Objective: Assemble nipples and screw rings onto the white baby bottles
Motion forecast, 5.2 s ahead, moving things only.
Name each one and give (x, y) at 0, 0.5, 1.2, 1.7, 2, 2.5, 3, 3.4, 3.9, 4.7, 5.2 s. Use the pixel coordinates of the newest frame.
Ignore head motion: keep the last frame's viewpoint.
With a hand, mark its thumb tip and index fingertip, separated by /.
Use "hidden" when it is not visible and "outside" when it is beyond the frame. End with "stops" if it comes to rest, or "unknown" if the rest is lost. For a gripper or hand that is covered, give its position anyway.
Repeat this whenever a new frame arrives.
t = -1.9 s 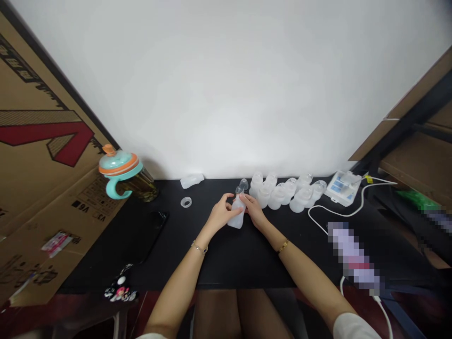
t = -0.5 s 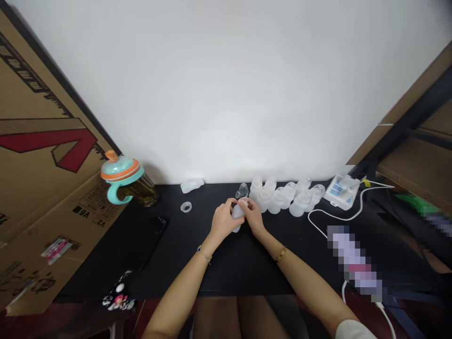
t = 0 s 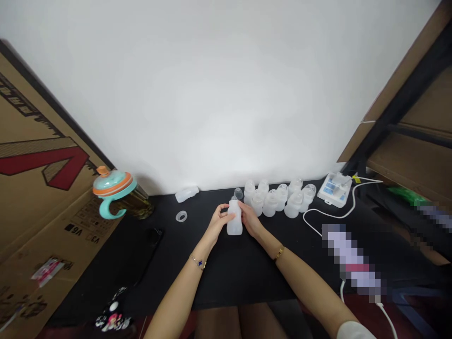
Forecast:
white baby bottle: (234, 218) (234, 219) (226, 209) (220, 205) (217, 204) (210, 202) (208, 202) stops
clear dome cap: (239, 193) (239, 193) (239, 193) (239, 193) (239, 193) (239, 193) (239, 193) (239, 193) (239, 193) (238, 188) (228, 200)
left hand: (236, 213)/(229, 207) (236, 214)/(230, 209) (225, 207)/(225, 200) (216, 201)/(218, 198) (218, 202)/(213, 200) (213, 204)/(204, 199) (207, 203)/(203, 198) (230, 213)/(231, 213) (222, 209)/(225, 208) (220, 208)/(223, 206) (210, 201)/(203, 195)
right hand: (238, 202)/(232, 206) (238, 202)/(235, 210) (240, 199)/(233, 204) (232, 205)/(229, 213) (232, 207)/(230, 213) (234, 207)/(232, 213) (232, 208)/(231, 215) (231, 211)/(230, 218) (230, 206)/(229, 198) (234, 194)/(234, 189) (234, 195)/(233, 197)

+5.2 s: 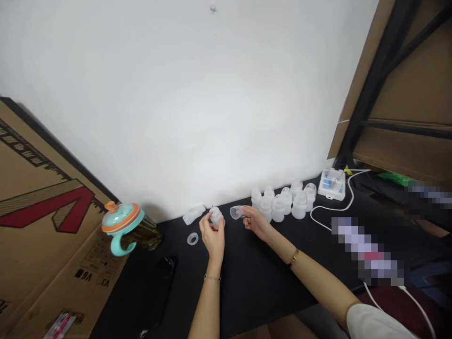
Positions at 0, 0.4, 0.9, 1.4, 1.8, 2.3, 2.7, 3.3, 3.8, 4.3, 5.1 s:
white baby bottle: (216, 218) (217, 219) (219, 220) (223, 221) (226, 222) (220, 221) (224, 222) (229, 222) (232, 224) (239, 232) (236, 235)
clear dome cap: (237, 213) (246, 218) (245, 216) (244, 218) (243, 219) (244, 217) (241, 217) (240, 218) (241, 218) (241, 211) (241, 214)
left hand: (220, 217)/(212, 213) (222, 217)/(210, 212) (221, 218)/(211, 213) (215, 215)/(220, 211) (225, 216)/(220, 212) (221, 226)/(220, 216) (223, 227)/(225, 217) (229, 228)/(231, 217) (234, 229)/(235, 218) (242, 223)/(237, 215) (239, 220)/(238, 218)
right hand: (242, 207)/(241, 209) (249, 212)/(245, 216) (251, 211)/(248, 213) (249, 212)/(246, 210) (247, 213)/(245, 211) (248, 214)/(247, 210) (247, 216)/(247, 213) (246, 219)/(246, 214) (246, 215)/(246, 212) (239, 230)/(244, 203) (237, 235)/(242, 206)

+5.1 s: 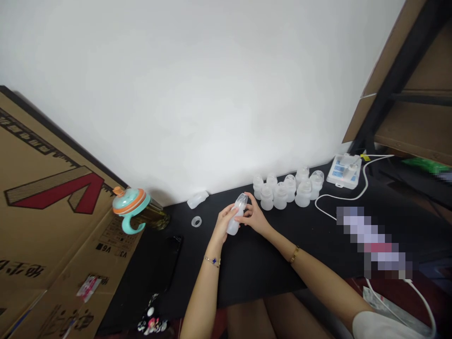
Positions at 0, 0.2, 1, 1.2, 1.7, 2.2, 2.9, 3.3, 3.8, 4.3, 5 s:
white baby bottle: (235, 220) (235, 221) (236, 221) (235, 218) (241, 212) (241, 208) (241, 204) (248, 203) (254, 196) stops
clear dome cap: (242, 201) (242, 201) (242, 201) (242, 200) (243, 198) (239, 200) (240, 198) (245, 195) (251, 188) stops
right hand: (237, 220)/(243, 192) (238, 219)/(244, 194) (238, 217)/(243, 195) (238, 216)/(244, 192) (241, 212)/(245, 193) (243, 213)/(241, 197) (241, 218)/(234, 207) (236, 222)/(231, 208) (241, 214)/(241, 199) (240, 217)/(235, 209) (239, 213)/(238, 202)

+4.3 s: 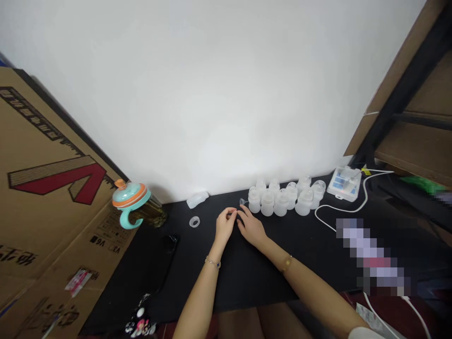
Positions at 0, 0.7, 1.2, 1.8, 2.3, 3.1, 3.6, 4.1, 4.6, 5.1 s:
white baby bottle: (198, 199) (198, 199) (198, 199) (203, 197) (219, 205) (218, 208) stops
translucent screw ring: (194, 221) (194, 221) (194, 221) (194, 221) (194, 221) (197, 218) (198, 217) (203, 213) (231, 225) (229, 220)
clear silicone nipple: (242, 202) (239, 205) (234, 212) (237, 216) (239, 218) (240, 215) (239, 217) (240, 213) stops
left hand: (236, 211)/(237, 210) (233, 210)/(234, 209) (205, 206)/(201, 199) (201, 202)/(202, 193) (222, 207)/(215, 199) (200, 212)/(195, 208) (202, 216)/(198, 213) (199, 209)/(204, 203) (233, 216)/(238, 218) (232, 217)/(232, 213)
right hand: (239, 220)/(235, 212) (239, 217)/(238, 206) (239, 216)/(233, 213) (242, 216)/(237, 218) (242, 219)/(237, 215) (240, 213)/(245, 214) (241, 216)/(238, 213) (244, 208)/(238, 209) (240, 213)/(240, 209) (241, 213)/(241, 210)

